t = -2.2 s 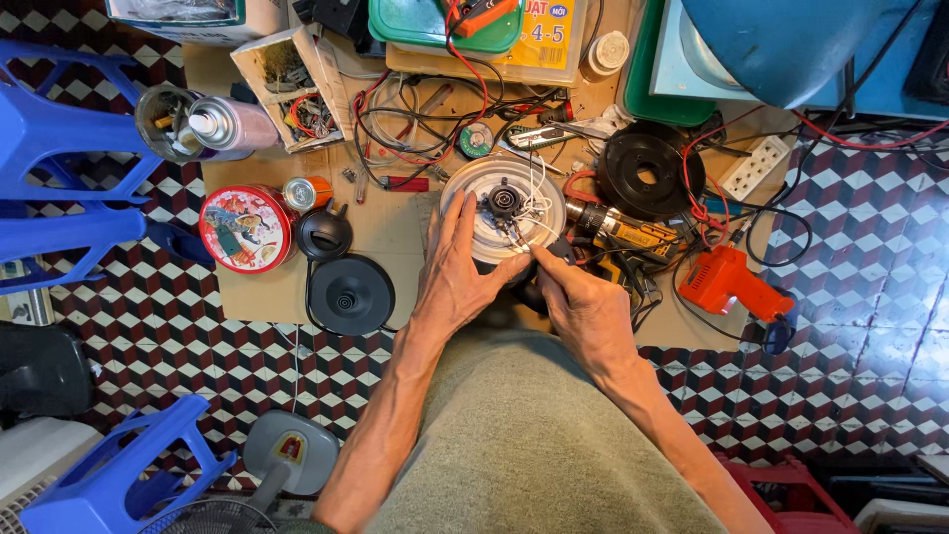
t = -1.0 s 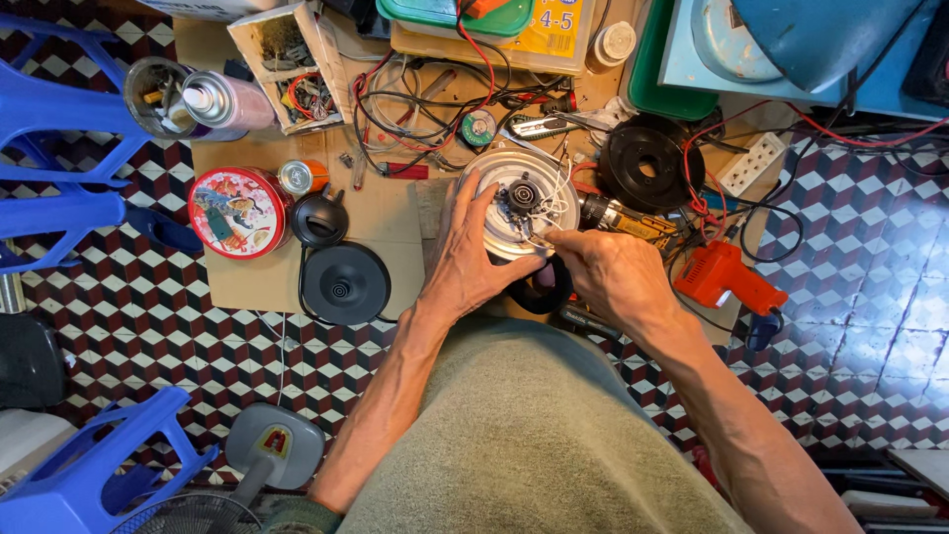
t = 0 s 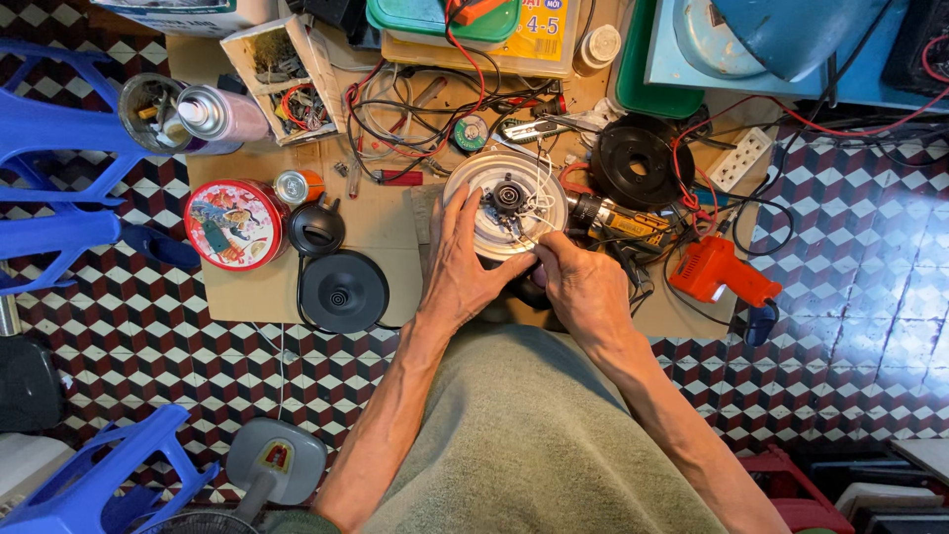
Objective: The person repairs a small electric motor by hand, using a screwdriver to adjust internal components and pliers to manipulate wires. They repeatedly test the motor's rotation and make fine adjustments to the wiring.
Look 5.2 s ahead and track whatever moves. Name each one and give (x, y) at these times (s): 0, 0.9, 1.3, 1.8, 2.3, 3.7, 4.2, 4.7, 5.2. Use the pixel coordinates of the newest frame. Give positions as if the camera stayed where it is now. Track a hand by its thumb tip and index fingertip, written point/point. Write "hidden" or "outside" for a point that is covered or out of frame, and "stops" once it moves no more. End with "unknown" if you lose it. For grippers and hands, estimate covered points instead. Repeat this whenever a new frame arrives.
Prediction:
steel electric kettle with black handle and exposed wiring: (504, 214) (508, 213) (512, 212) (512, 211) (510, 208) (517, 236) (514, 232) (516, 229) (520, 226)
left hand: (528, 261)/(475, 190) (488, 225)/(446, 177) (485, 227)/(450, 174) (485, 225)/(455, 170) (486, 222)/(453, 167) (488, 192)/(485, 158) (494, 186)/(494, 147) (501, 190)/(498, 149) (500, 195)/(485, 157)
right hand: (537, 255)/(537, 249) (544, 236)/(558, 245) (546, 238)/(557, 241) (549, 237)/(563, 243) (544, 233)/(568, 246) (539, 261)/(540, 244) (546, 235)/(549, 232) (549, 236)/(553, 238) (550, 234)/(557, 233)

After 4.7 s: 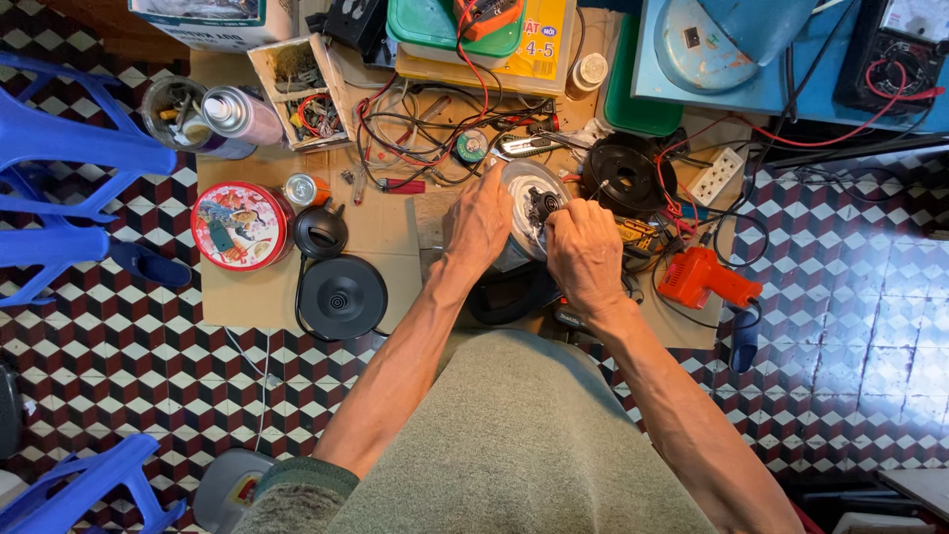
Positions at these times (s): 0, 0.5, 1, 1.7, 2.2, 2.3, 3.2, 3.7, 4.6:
steel electric kettle with black handle and exposed wiring: (519, 223) (522, 222) (526, 220) (532, 218) (533, 219) (532, 218) (503, 217) (512, 234) (504, 246)
left hand: (504, 190)/(502, 155) (503, 196)/(489, 165) (509, 197)/(493, 164) (515, 199)/(498, 165) (514, 199)/(499, 165) (513, 197)/(498, 165) (472, 224)/(447, 190) (509, 249)/(520, 229) (497, 244)/(505, 236)
right hand: (549, 227)/(553, 227) (549, 226)/(557, 223) (555, 224)/(563, 223) (559, 226)/(566, 223) (558, 227)/(564, 223) (559, 226)/(567, 221) (546, 245)/(564, 207) (571, 256)/(563, 213) (561, 247)/(545, 203)

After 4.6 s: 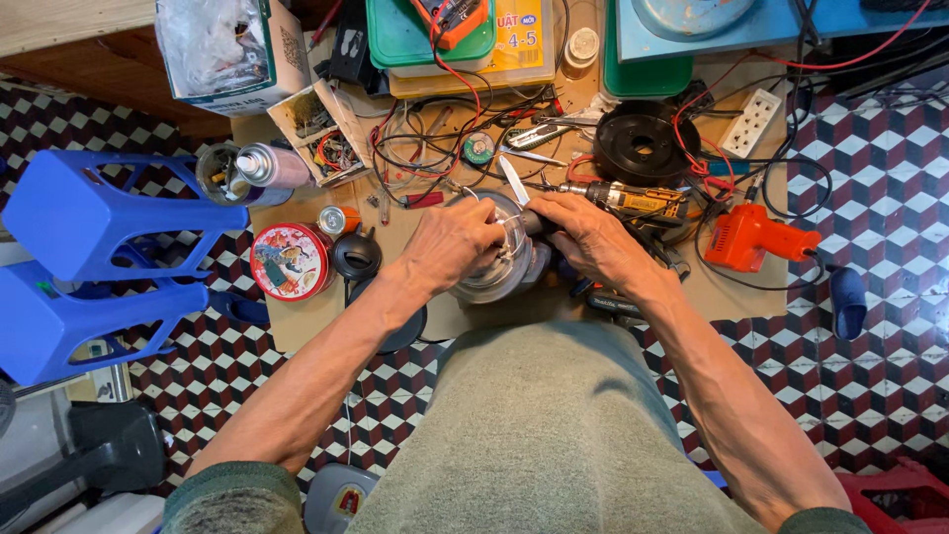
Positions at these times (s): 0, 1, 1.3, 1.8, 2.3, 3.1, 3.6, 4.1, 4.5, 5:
steel electric kettle with black handle and exposed wiring: (497, 249) (520, 257) (514, 258) (512, 259) (505, 256) (508, 251) (498, 246) (500, 243) (501, 242) (485, 273)
left hand: (491, 248)/(497, 240) (518, 247)/(511, 240) (515, 244)/(505, 238) (510, 251)/(498, 241) (501, 242)/(497, 235) (503, 241)/(487, 210) (503, 301)/(496, 277) (512, 256)/(496, 229) (508, 242)/(499, 230) (452, 287)/(444, 289)
right hand: (556, 243)/(529, 201) (534, 259)/(553, 209) (533, 258)/(552, 209) (530, 261)/(554, 211) (527, 260)/(548, 209) (522, 251)/(552, 206) (530, 248)/(558, 204) (527, 247)/(561, 206) (518, 258)/(553, 213) (671, 221)/(671, 205)

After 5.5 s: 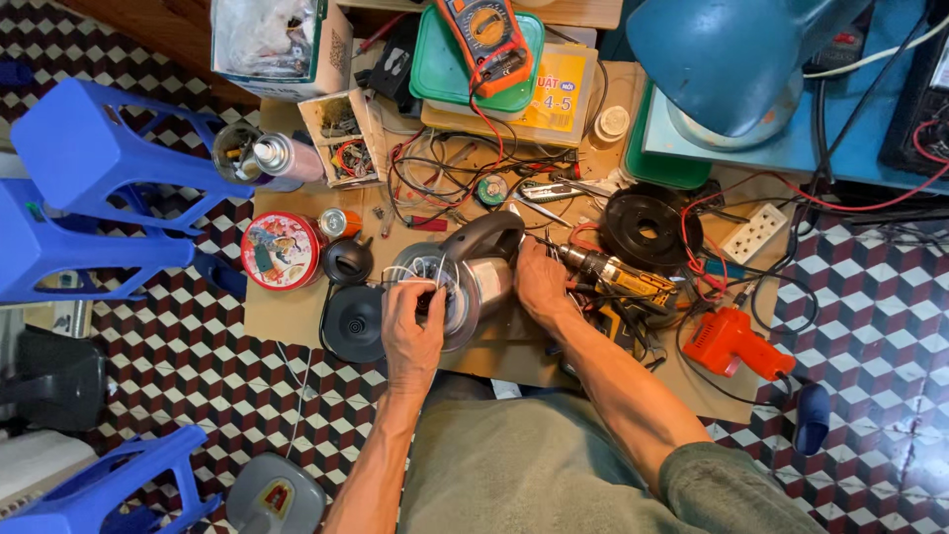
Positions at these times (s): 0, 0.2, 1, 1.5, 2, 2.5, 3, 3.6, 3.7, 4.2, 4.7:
knife with orange handle: (531, 258) (532, 258) (547, 274) (562, 291) (559, 284) (555, 276) (552, 290) (552, 285) (542, 293) (555, 294) (545, 291)
left hand: (440, 294)/(431, 288) (445, 281)/(435, 273) (469, 273)/(469, 266) (481, 285)/(471, 279) (482, 283)/(471, 279) (485, 283)/(471, 275) stops
right hand: (523, 261)/(532, 249) (543, 266)/(548, 296) (493, 294)/(504, 292) (520, 290)/(523, 285) (513, 276)/(513, 264) (507, 275)/(506, 266) (499, 276)/(501, 266) (499, 278)/(509, 259) (497, 278)/(508, 261) (514, 282)/(523, 267) (521, 280)/(522, 273)

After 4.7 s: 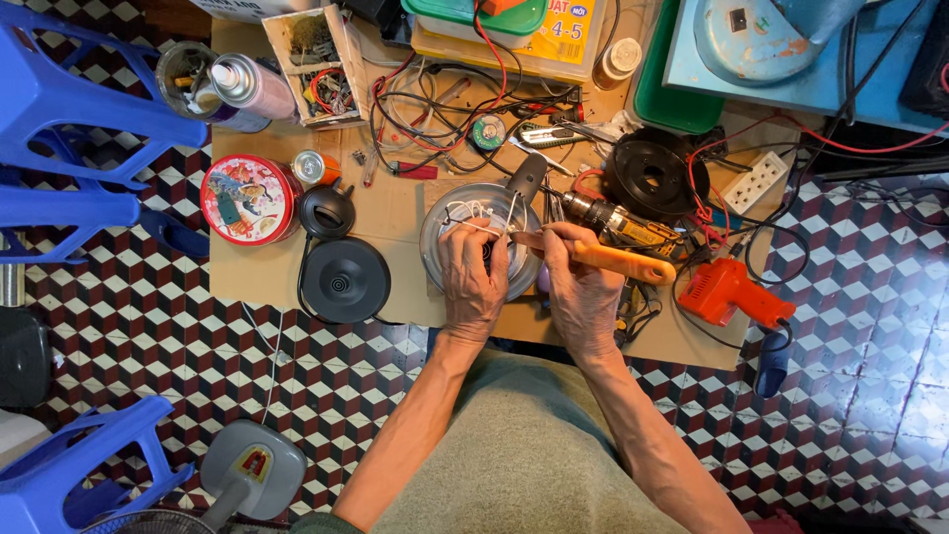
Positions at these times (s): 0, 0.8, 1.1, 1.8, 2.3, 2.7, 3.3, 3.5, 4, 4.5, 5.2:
knife with orange handle: (586, 252) (574, 241) (614, 230) (579, 243) (567, 245) (559, 236) (569, 232) stops
right hand: (550, 241)/(550, 233) (537, 236)/(538, 224) (573, 226)/(583, 200) (554, 231)/(555, 231) (538, 234)/(542, 233) (536, 232)/(538, 228) (547, 226)/(553, 216) (550, 224)/(553, 216) (543, 230)/(551, 218) (550, 222)/(557, 208) (561, 214)/(568, 205)

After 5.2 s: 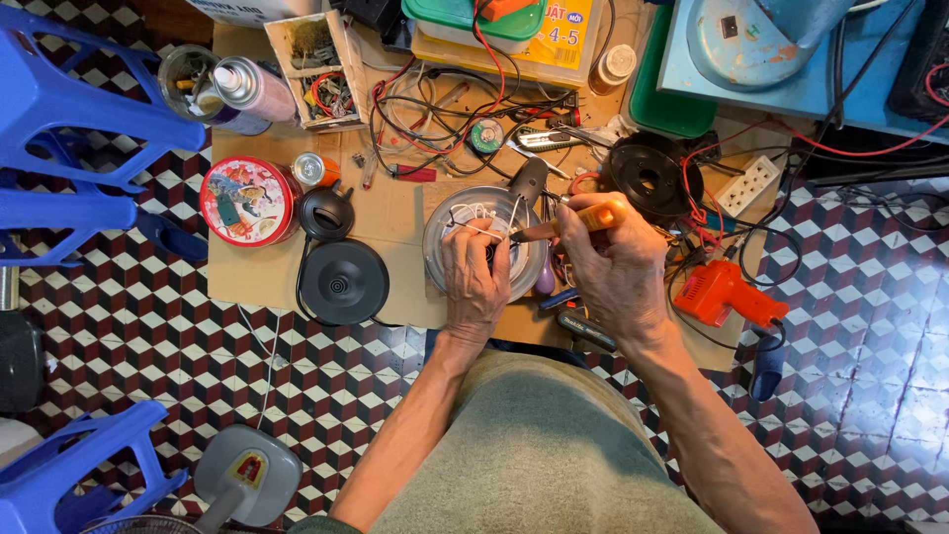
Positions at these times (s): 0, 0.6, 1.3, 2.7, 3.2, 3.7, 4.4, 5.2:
knife with orange handle: (566, 225) (544, 240) (569, 225) (512, 261) (571, 233) (558, 215) (595, 211) (590, 238)
right hand: (561, 211)/(568, 203) (527, 253)/(529, 232) (569, 210)/(574, 203) (515, 270)/(507, 250) (562, 229)/(574, 213) (547, 205)/(560, 200) (595, 193)/(596, 200) (591, 241)/(586, 230)

